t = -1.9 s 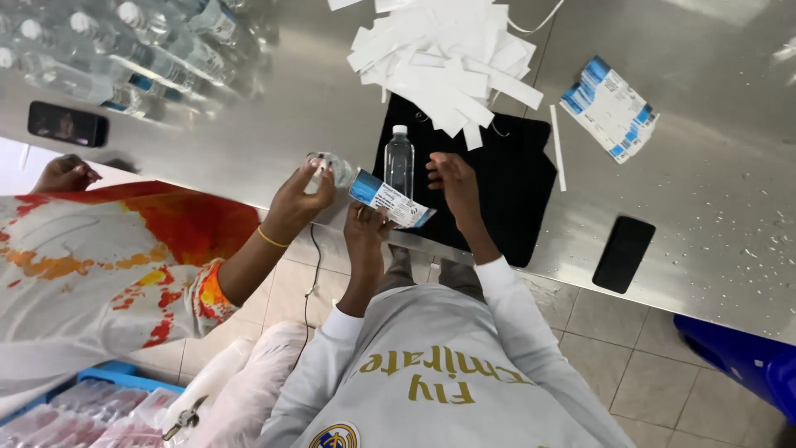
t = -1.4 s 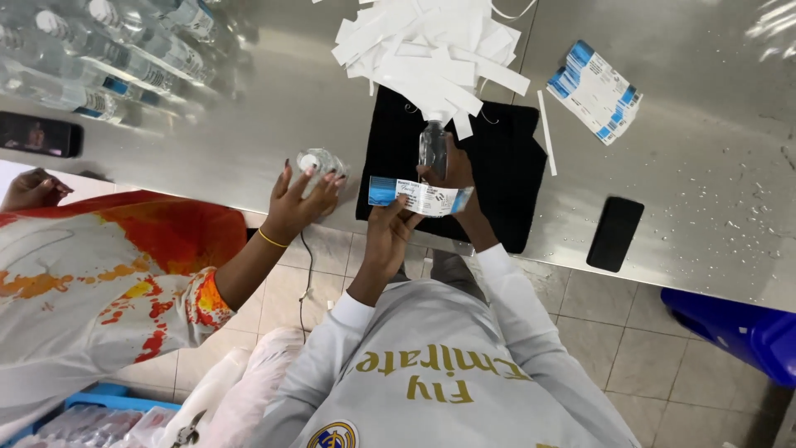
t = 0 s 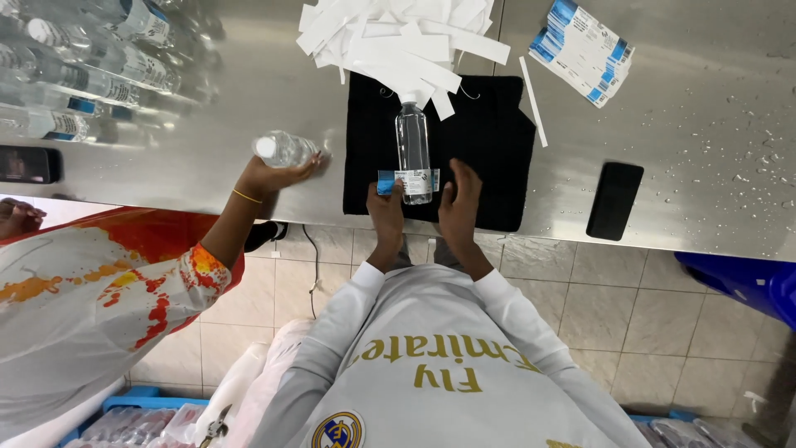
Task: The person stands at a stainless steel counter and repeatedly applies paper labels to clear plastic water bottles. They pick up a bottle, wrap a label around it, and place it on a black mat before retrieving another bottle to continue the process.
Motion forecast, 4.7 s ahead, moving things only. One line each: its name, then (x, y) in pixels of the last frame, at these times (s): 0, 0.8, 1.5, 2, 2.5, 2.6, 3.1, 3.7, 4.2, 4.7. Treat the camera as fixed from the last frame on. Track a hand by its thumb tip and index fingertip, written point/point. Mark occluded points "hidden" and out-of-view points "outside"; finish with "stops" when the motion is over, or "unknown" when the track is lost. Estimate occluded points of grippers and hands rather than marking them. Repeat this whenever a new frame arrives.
clear water bottle: (414, 149) (395, 143) (278, 186) (247, 183) hidden hidden hidden hidden (258, 171) (258, 171)
clear water bottle: hidden hidden hidden hidden outside outside outside outside (622, 173) (496, 158)
clear water bottle: hidden hidden hidden hidden outside outside outside outside (610, 156) (450, 144)
clear water bottle: hidden hidden hidden hidden hidden hidden outside outside (672, 101) (441, 130)
clear water bottle: hidden hidden hidden hidden outside outside outside outside (533, 167) (381, 118)
blue and white label: (409, 182) (365, 173) (315, 180) (270, 174) hidden hidden hidden hidden (265, 154) (265, 154)
left hand: (401, 178)/(395, 187) (363, 195)/(340, 175) (345, 191)/(313, 162) (287, 169)/(254, 175) unknown
right hand: (451, 185)/(453, 158) (369, 171)/(383, 142) (384, 189)/(380, 145) (558, 194)/(561, 176) outside outside outside outside (603, 176)/(583, 164) (482, 164)/(507, 150)

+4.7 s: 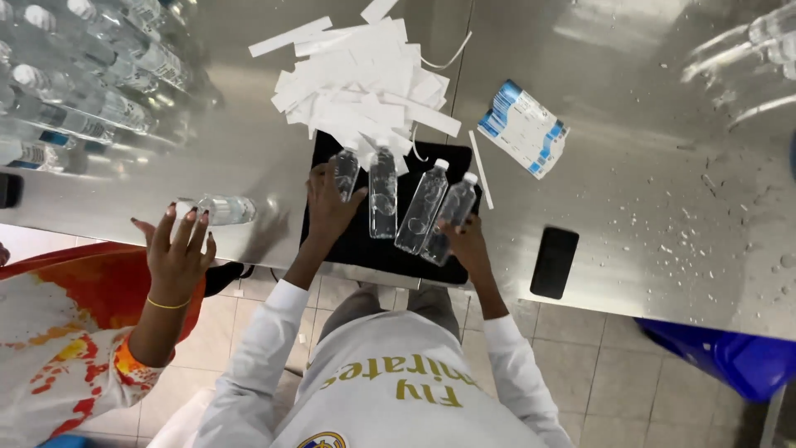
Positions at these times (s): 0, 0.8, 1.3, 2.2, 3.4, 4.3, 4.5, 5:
clear water bottle: (383, 194) (383, 194) (376, 180) (359, 195) stops
clear water bottle: (345, 174) (306, 160) (329, 197) stops
blue and white label: hidden hidden hidden (518, 128) (491, 208) (415, 315) (412, 319) (364, 244)
stack of blue and white labels: (525, 128) (525, 128) (525, 128) (510, 136) (508, 160) stops
left hand: (371, 199)/(338, 164) (318, 182)/(289, 154) (388, 207)/(376, 179) (511, 187)/(494, 176) (477, 204)/(474, 202) (404, 288)/(410, 276) (403, 289)/(409, 277) (339, 219)/(334, 200)
right hand: (435, 223)/(461, 212) (429, 222)/(455, 206) (445, 255)/(455, 228) (520, 122)/(529, 113) (500, 235)/(504, 229) (419, 284)/(421, 285) (418, 285)/(415, 284) (458, 300)/(457, 294)

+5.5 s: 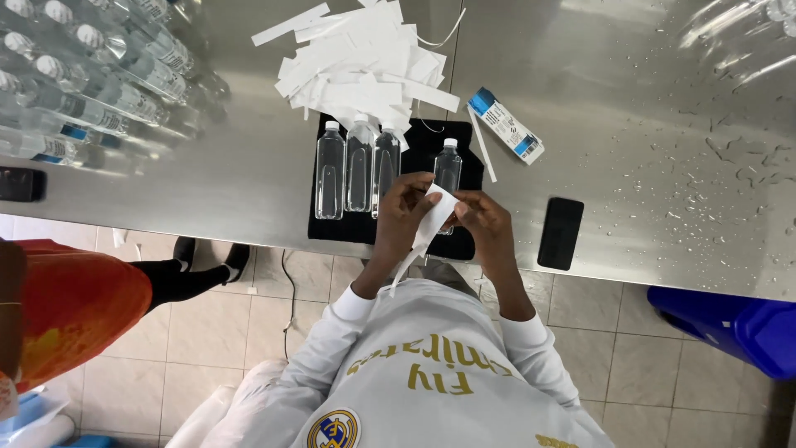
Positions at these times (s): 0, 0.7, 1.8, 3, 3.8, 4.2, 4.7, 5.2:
blue and white label: (433, 218) (471, 226) (454, 216) (483, 158) (448, 209) (445, 213) (437, 211) (428, 192)
left hand: (437, 195)/(431, 175) (462, 194)/(471, 193) (429, 183)/(441, 197) (468, 183)/(465, 156) (432, 213)/(427, 211) (435, 211)/(428, 219) (433, 209)/(428, 214) (424, 198)/(418, 207)
right hand: (455, 206)/(449, 200) (472, 202)/(470, 205) (446, 196)/(446, 198) (497, 173)/(497, 167) (468, 210)/(469, 215) (460, 214)/(463, 220) (461, 218)/(480, 210) (431, 188)/(433, 186)

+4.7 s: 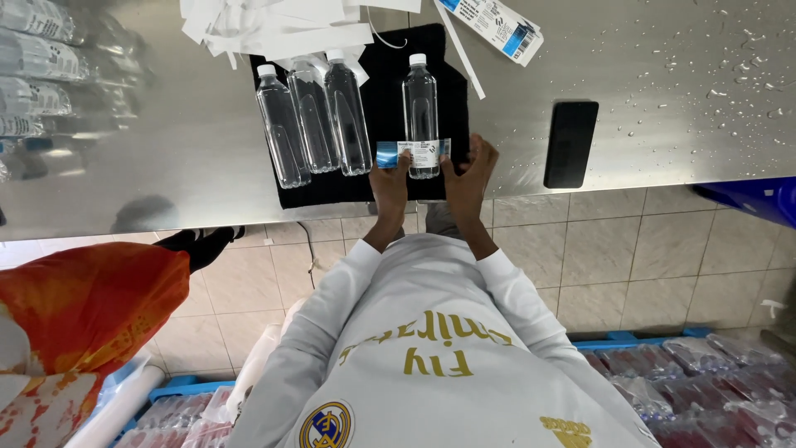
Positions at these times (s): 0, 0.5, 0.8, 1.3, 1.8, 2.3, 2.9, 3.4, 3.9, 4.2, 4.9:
clear water bottle: (420, 116) (411, 99) (437, 90) (318, 175) (130, 168) (123, 162) stops
blue and white label: (414, 153) (398, 133) (407, 125) (338, 165) (160, 162) (146, 159) stops
blue and white label: hidden hidden hidden hidden (485, 9) (395, 113) (413, 143) (446, 164) (403, 135) (431, 146) (434, 141)
left hand: (410, 150)/(406, 156) (397, 139)/(393, 151) (404, 163)/(371, 135) (375, 162)/(339, 156) (190, 143)/(147, 159) (279, 163)/(269, 151) (400, 133)/(397, 119) (423, 132)/(428, 116) (392, 107)/(389, 82) (427, 128)/(420, 100) (368, 106)/(387, 105)
right hand: (445, 153)/(467, 138) (398, 131)/(406, 121) (408, 147)/(413, 98) (441, 72)/(434, 37) (495, 40)/(488, 28) (419, 120)/(425, 105) (407, 143)/(412, 115) (459, 133)/(458, 121) (469, 154)/(470, 135) (456, 131)/(451, 125) (465, 128)/(455, 122)

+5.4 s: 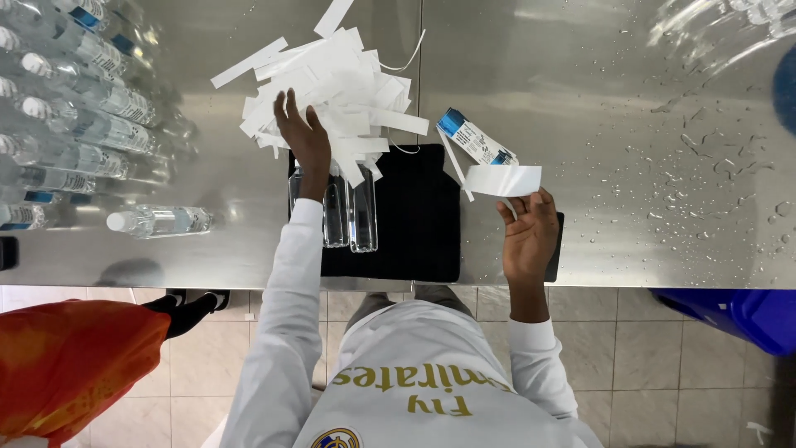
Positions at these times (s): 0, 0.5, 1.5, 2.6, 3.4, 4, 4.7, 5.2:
clear water bottle: (362, 209) (362, 209) (362, 209) (362, 209) (398, 190) (306, 263) (200, 248) (200, 248)
blue and white label: (502, 180) (343, 201) (402, 225) (398, 227) (376, 218) (323, 252) (216, 244) (216, 244)
blue and white label: hidden hidden hidden hidden hidden hidden (473, 138) (407, 216)
left hand: (307, 109)/(298, 93) (340, 208)/(335, 199) (388, 222)/(384, 217) (394, 223)/(388, 226) (375, 216)/(355, 211) (345, 270)/(318, 240) (242, 243)/(214, 260) (387, 202)/(389, 193)
right hand: (536, 198)/(535, 190) (392, 189)/(396, 178) (432, 231)/(429, 232) (418, 232)/(430, 227) (385, 210)/(385, 198) (327, 272)/(317, 220) (484, 154)/(481, 146) (424, 219)/(423, 202)

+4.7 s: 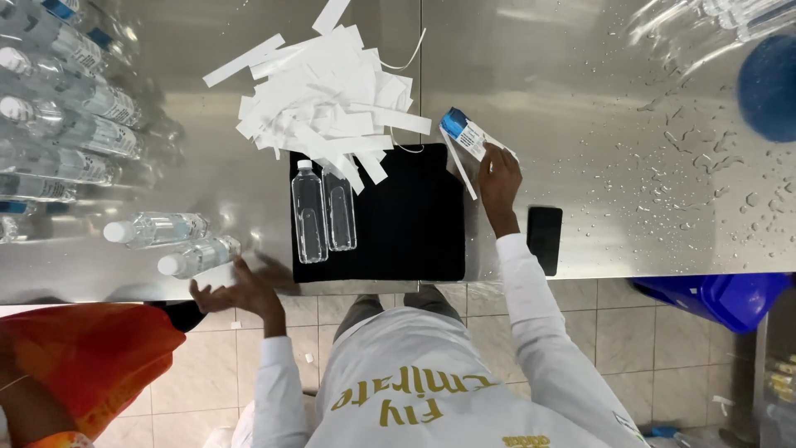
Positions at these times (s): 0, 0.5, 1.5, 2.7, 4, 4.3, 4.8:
clear water bottle: (340, 209) (340, 209) (340, 209) (340, 209) (378, 202) (388, 208) (388, 208)
blue and white label: (474, 137) (420, 217) (380, 224) (421, 233) (354, 241) (391, 239) (391, 242)
left hand: (244, 252)/(214, 270) (400, 203)/(399, 195) (356, 197)/(349, 181) (377, 213)/(391, 211) (340, 238)/(340, 228) (372, 239)/(372, 232) (378, 240)/(371, 240)
right hand: (485, 153)/(482, 145) (437, 219)/(435, 202) (434, 270)/(434, 261) (445, 238)/(443, 237) (367, 221)/(393, 192) (403, 266)/(401, 253) (406, 234)/(409, 234)

